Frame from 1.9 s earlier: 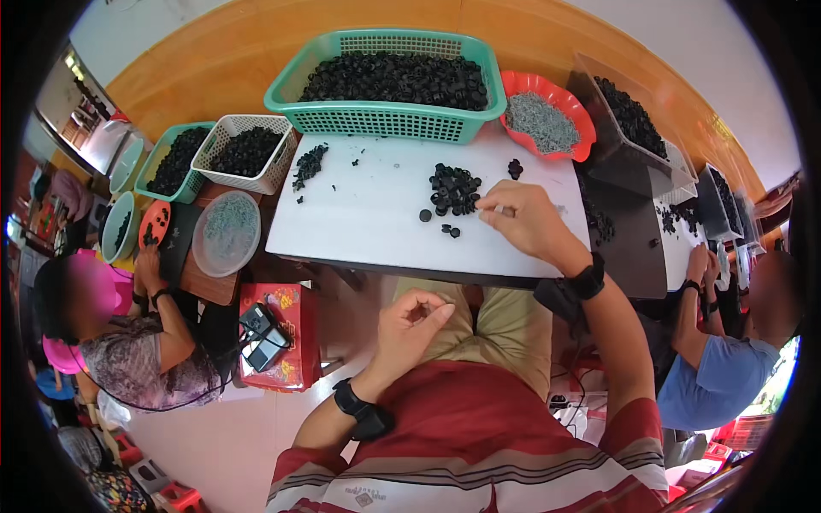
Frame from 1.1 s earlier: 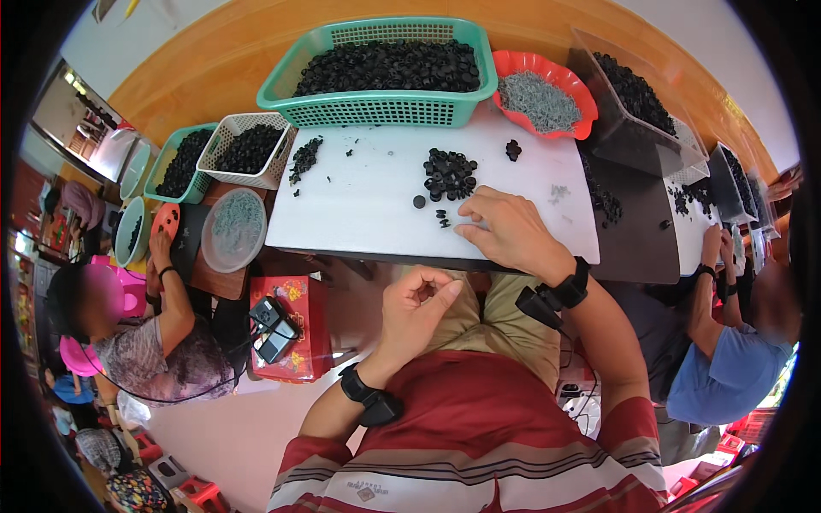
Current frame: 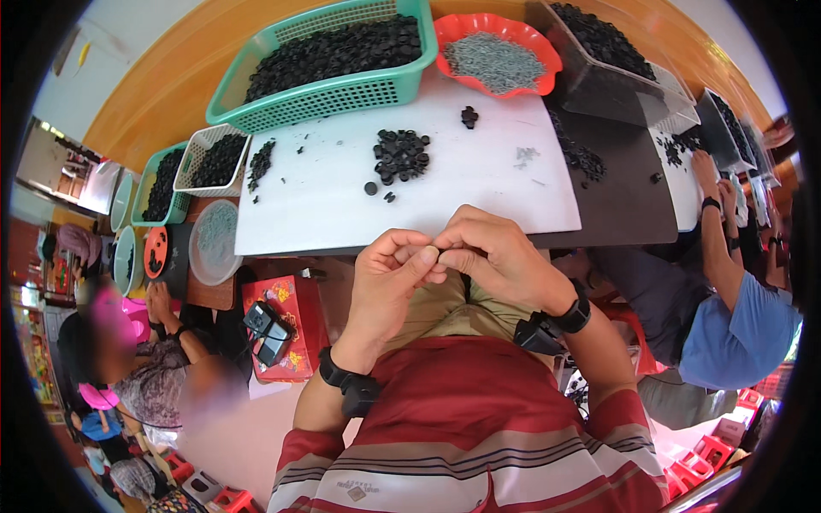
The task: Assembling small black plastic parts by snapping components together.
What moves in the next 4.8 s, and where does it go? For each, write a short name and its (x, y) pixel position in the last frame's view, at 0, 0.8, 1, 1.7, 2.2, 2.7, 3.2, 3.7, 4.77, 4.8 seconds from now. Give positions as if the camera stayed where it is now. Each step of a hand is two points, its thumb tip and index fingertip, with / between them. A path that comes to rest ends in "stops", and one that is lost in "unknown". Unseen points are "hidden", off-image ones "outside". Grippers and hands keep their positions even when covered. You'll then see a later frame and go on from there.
small black plastic part: (433, 218) (474, 248) (478, 243) (518, 244) (532, 240) (538, 243) (541, 240) stops
small grey metal pin: hidden hidden (542, 192) (533, 214) (524, 234) (522, 234) (531, 236) (526, 238) hidden hidden
left hand: (427, 249)/(428, 239) (455, 253)/(462, 242) (460, 244)/(469, 235) (495, 239)/(501, 233) (502, 227)/(513, 233) (504, 230)/(517, 235) (503, 230)/(510, 234) (504, 236)/(509, 233) stops
right hand: (448, 260)/(444, 250) (540, 184)/(538, 175) (534, 200)/(534, 190) (518, 239)/(528, 230) (524, 242)/(531, 226) (525, 239)/(531, 231) (533, 238)/(541, 235) (530, 246)/(539, 241) (515, 256)/(523, 224) (515, 255)/(523, 223)

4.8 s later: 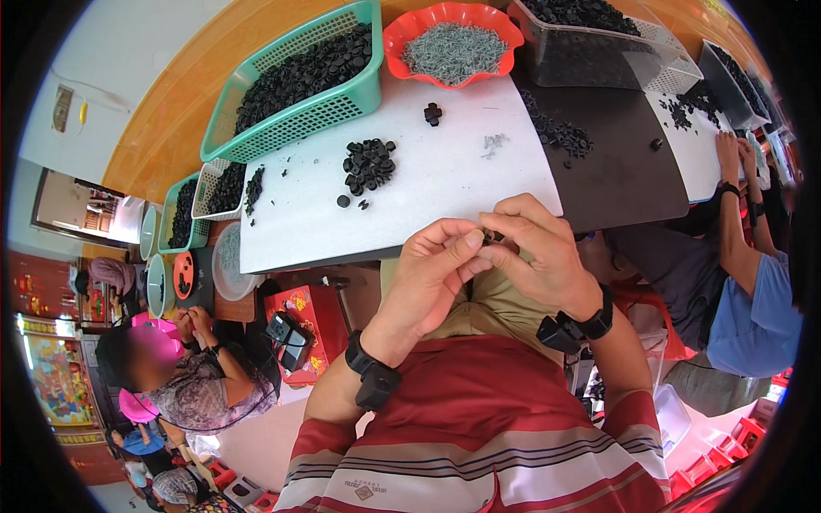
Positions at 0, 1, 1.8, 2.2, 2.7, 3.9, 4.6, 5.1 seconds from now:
round black plastic cap: (343, 201) (343, 201) (343, 201) (343, 200) (345, 208) (430, 230) (440, 232) (443, 232)
left hand: (468, 236)/(476, 230) (463, 226)/(476, 214) (463, 232)/(465, 214) (341, 207)/(334, 194) (344, 218)/(341, 204) (412, 236)/(417, 218) (422, 238)/(428, 218) (421, 240)/(428, 221)

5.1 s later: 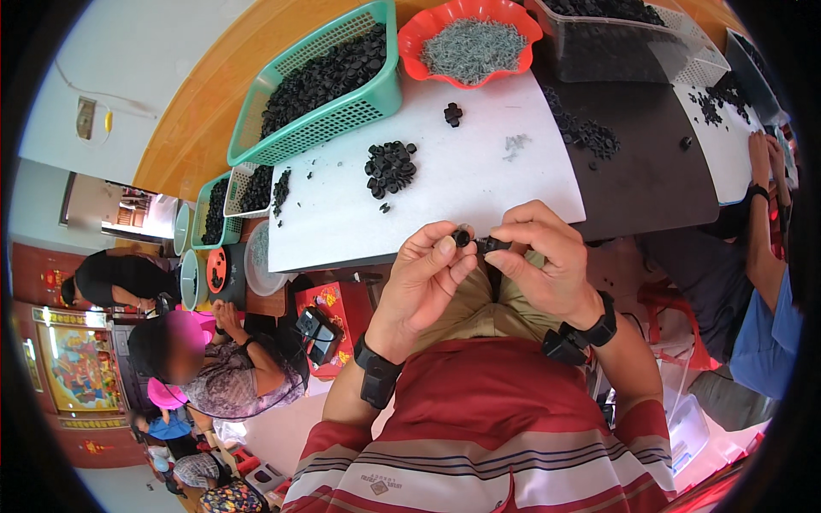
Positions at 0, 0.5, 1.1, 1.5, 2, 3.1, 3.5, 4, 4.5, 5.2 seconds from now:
small black plastic part: (494, 245) (493, 246) (495, 248) (497, 250) (496, 250) (504, 261) (507, 275) (506, 287) (511, 260) (516, 224)
round black plastic cap: (462, 237) (472, 243) (482, 245) (488, 248) (490, 249) (501, 261) hidden hidden hidden (502, 224)
left hand: (441, 244)/(448, 225) (451, 247)/(457, 229) (458, 251)/(465, 233) (467, 254)/(474, 236) (472, 254)/(482, 239) (489, 265)/(495, 251) (492, 275)/(492, 263) (492, 287)/(488, 268) (483, 286)/(478, 271) (461, 236)/(451, 228)
right hand: (492, 256)/(497, 234) (490, 258)/(493, 237) (495, 260)/(496, 240) (496, 264)/(499, 243) (500, 263)/(501, 241) (507, 272)/(510, 261) (502, 288)/(497, 261) (499, 297)/(490, 278) (487, 304)/(482, 280) (506, 238)/(514, 216)

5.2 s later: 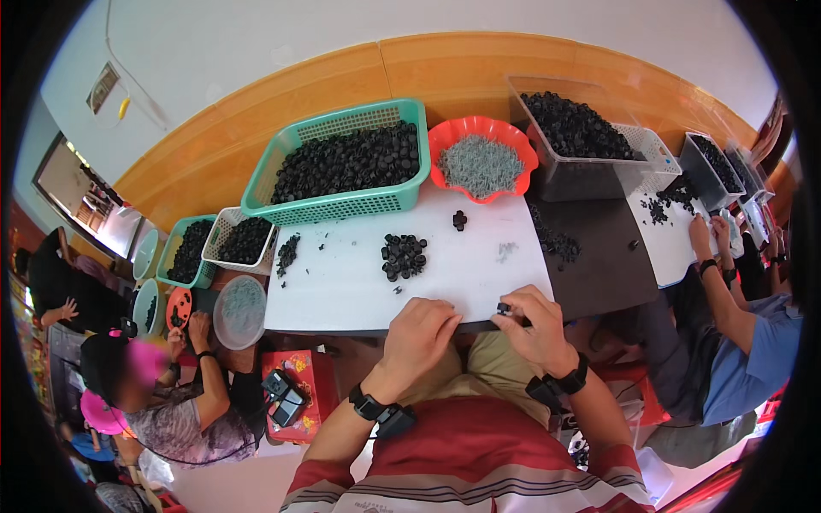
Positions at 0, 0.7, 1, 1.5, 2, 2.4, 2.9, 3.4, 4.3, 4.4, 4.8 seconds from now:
small black plastic part: (504, 309) (509, 289) (510, 288) (513, 285) (515, 285) (513, 288) (504, 289) (501, 293) stops
round black plastic cap: (502, 308) (507, 289) (507, 288) (511, 285) (511, 285) (510, 288) (503, 290) (499, 293) stops
right hand: (494, 320)/(504, 303) (504, 297)/(511, 284) (504, 297)/(512, 285) (508, 295)/(515, 283) (509, 294)/(516, 282) (509, 296)/(515, 283) (501, 300)/(506, 286) (498, 302)/(503, 288) stops

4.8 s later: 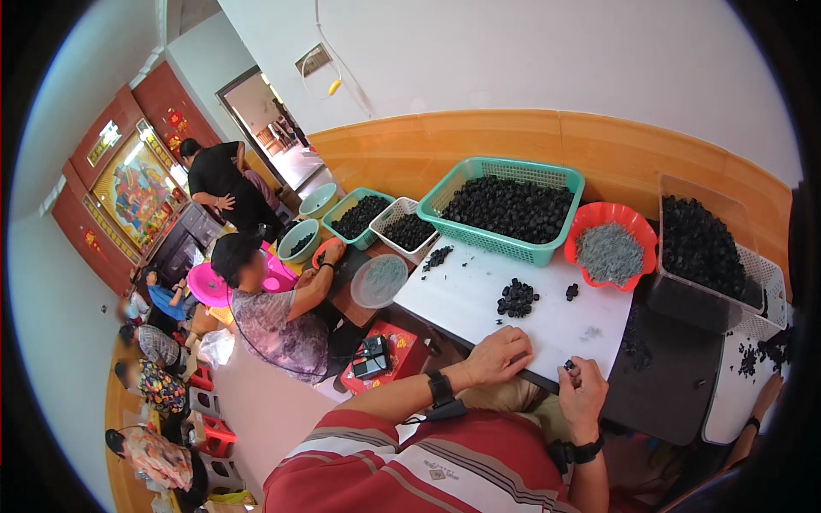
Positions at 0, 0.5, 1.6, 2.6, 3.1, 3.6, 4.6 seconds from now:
small black plastic part: (570, 366) (578, 368) (599, 365) (588, 367) stops
round black plastic cap: (568, 366) (576, 368) (597, 365) (587, 367) stops
left hand: (528, 359)/(526, 352) (533, 361)/(532, 354) (542, 359)/(541, 353) (294, 387)/(338, 407) (297, 311)/(344, 319) (294, 340)/(303, 327) (448, 328)/(451, 314)
right hand: (562, 372)/(573, 362) (572, 373)/(580, 364) (592, 370)/(599, 362) (581, 373)/(589, 365) stops

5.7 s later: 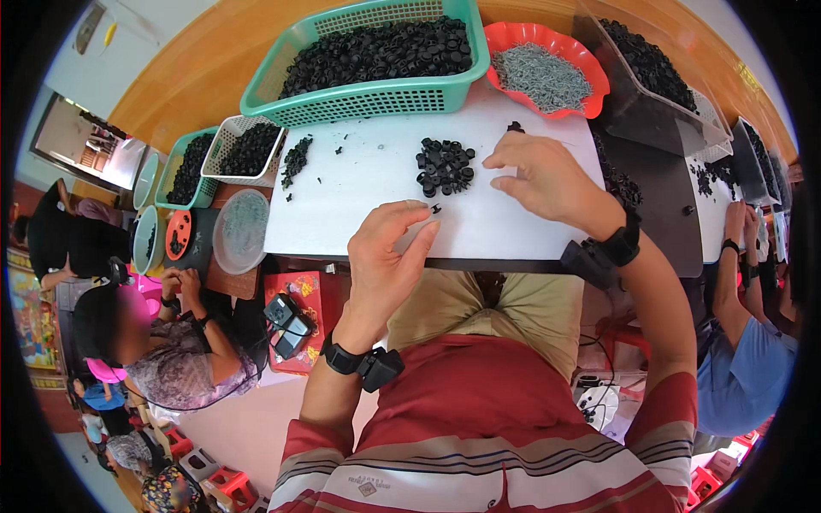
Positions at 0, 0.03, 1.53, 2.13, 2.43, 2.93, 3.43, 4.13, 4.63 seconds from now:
round black plastic cap: hidden hidden (458, 187) (471, 224) (487, 241) (494, 241) (501, 246) (505, 252) (508, 255)
left hand: (428, 226)/(424, 212) (429, 227)/(425, 212) (447, 231)/(442, 220) (460, 232)/(459, 215) (481, 251)/(479, 234) (493, 253)/(489, 235) (501, 258)/(498, 241) (504, 262)/(502, 247) (507, 265)/(506, 250)
right hand: (501, 181)/(491, 167) (498, 186)/(488, 172) (463, 199)/(472, 192) (482, 238)/(486, 227) (518, 257)/(518, 250) (573, 194)/(562, 188) (576, 196)/(562, 189) (581, 203)/(574, 200) (574, 202)/(572, 199)

